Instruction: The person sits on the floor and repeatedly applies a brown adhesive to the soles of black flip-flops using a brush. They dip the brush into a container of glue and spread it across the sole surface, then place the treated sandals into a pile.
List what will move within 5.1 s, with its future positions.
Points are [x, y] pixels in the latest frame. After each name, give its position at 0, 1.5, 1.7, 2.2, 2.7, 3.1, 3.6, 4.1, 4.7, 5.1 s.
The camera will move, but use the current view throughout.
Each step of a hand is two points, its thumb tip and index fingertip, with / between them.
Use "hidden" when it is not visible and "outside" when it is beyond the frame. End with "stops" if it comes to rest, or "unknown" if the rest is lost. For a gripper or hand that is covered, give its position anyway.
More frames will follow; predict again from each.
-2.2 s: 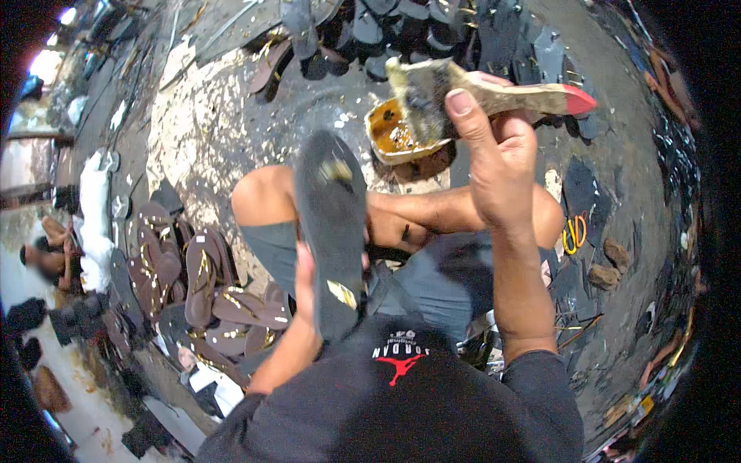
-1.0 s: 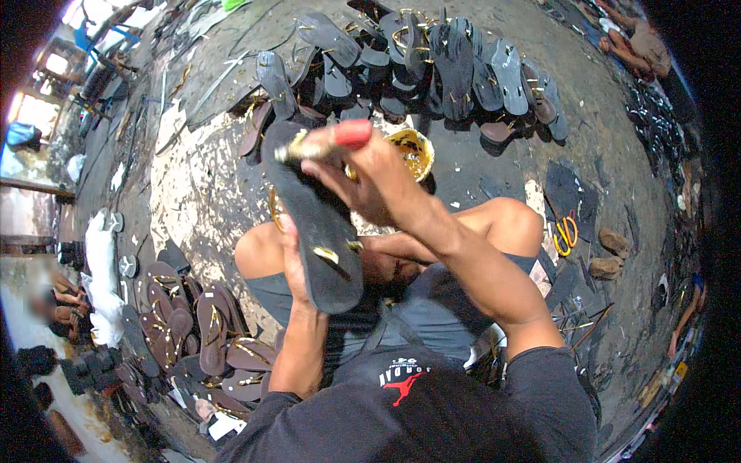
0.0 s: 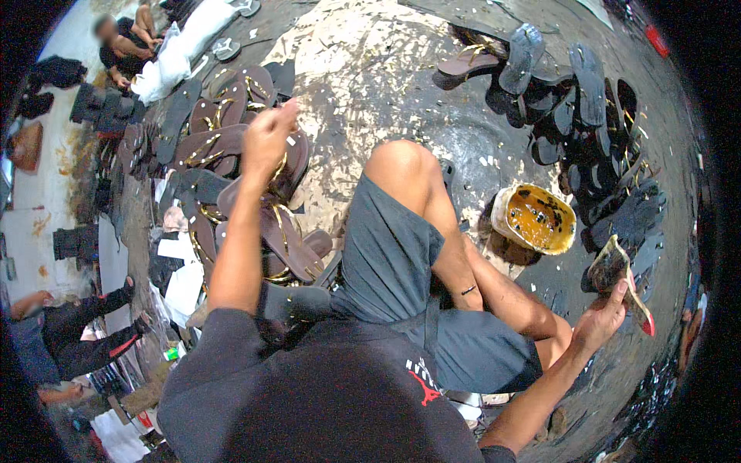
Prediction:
wide brush with red-tipped handle: [622, 281] [569, 205] [541, 232] [559, 276] [556, 223] [548, 293] [605, 302] [615, 233] [595, 227] [575, 200]
black-soled flip-flop with gold straps: hidden [460, 231] [453, 225] [453, 200] [477, 203] [500, 175] hidden hidden [567, 82] [567, 82]
black-soled flip-flop with gold straps: hidden hidden hidden hidden hidden hidden hidden hidden [386, 189] [401, 174]
left hand: [308, 108]/[304, 108] [447, 184]/[500, 185] [447, 172]/[495, 181] [449, 182]/[490, 205] [489, 157]/[528, 183] [519, 133]/[542, 159] [479, 51]/[487, 70] [194, 133]/[202, 134] [380, 175]/[377, 154] [400, 203]/[390, 132]
right hand: [620, 281]/[619, 267] [538, 211]/[554, 196] [513, 234]/[525, 218] [547, 271]/[544, 259] [512, 239]/[525, 226] [522, 298]/[528, 282] [603, 302]/[603, 289] [599, 228]/[595, 223] [582, 226]/[585, 215] [562, 209]/[570, 200]

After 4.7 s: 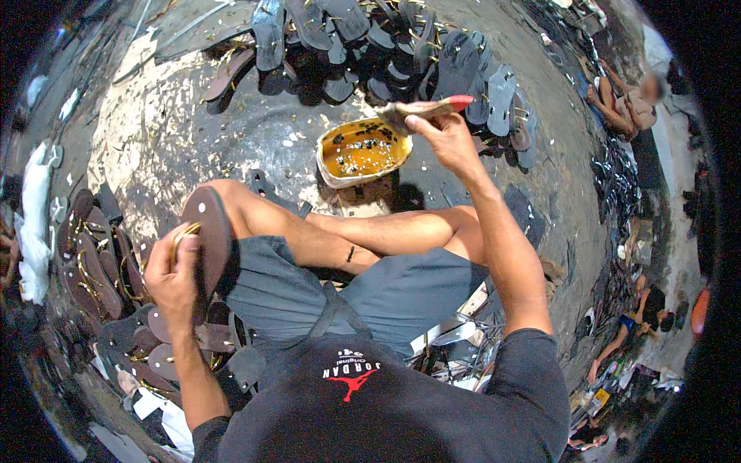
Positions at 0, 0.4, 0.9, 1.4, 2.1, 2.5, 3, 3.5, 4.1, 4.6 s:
wide brush with red-tipped handle: [419, 112] [383, 108] [354, 147] [333, 165] [341, 202] [338, 151] [330, 218] [567, 219] [508, 133] [393, 119]
black-soled flip-flop with gold straps: [203, 249] [188, 235] [298, 225] [278, 223] [239, 165] [270, 158] [289, 130] [453, 66] stops
left hand: [192, 241]/[181, 226] [214, 254]/[165, 208] [238, 181]/[283, 166] [217, 191]/[261, 168] [200, 172]/[246, 143] [219, 144]/[272, 125] [283, 117]/[336, 117] [402, 3]/[401, 24] [89, 249]/[78, 259] [204, 245]/[184, 221]
right hand: [405, 123]/[402, 112] [377, 125]/[380, 111] [336, 162]/[333, 142] [301, 192]/[302, 169] [322, 196]/[324, 173] [308, 188]/[296, 165] [325, 239]/[323, 220] [558, 211]/[561, 196] [477, 126]/[469, 131] [380, 136]/[385, 126]

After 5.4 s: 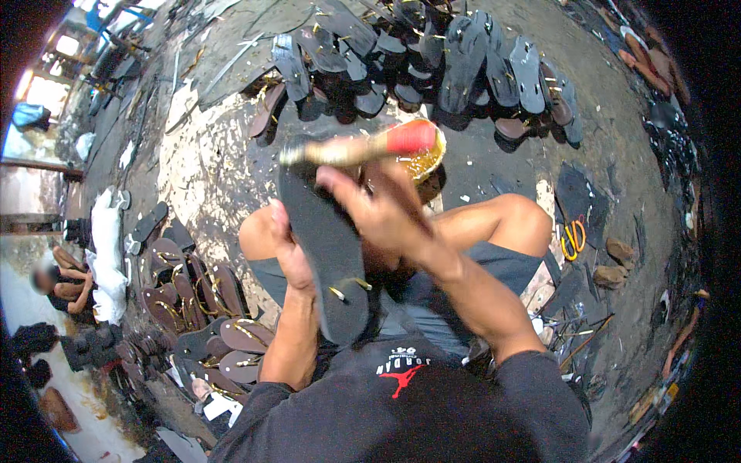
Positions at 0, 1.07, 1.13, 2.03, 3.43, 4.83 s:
wide brush with red-tipped handle: [353, 148] [376, 194] [345, 193] [554, 172] [412, 128] [453, 130]
black-soled flip-flop with gold straps: [323, 241] hidden hidden [377, 55] hidden hidden
black-soled flip-flop with gold straps: hidden hidden hidden hidden [205, 285] [335, 281]
left hand: [269, 208]/[310, 185] [368, 168]/[394, 172] [322, 159]/[358, 157] [341, 41]/[375, 38] [174, 282]/[163, 268] [277, 290]/[337, 252]
right hand: [333, 177]/[327, 157] [356, 215]/[355, 199] [337, 224]/[339, 206] [526, 174]/[524, 154] [418, 140]/[417, 127] [427, 140]/[421, 131]

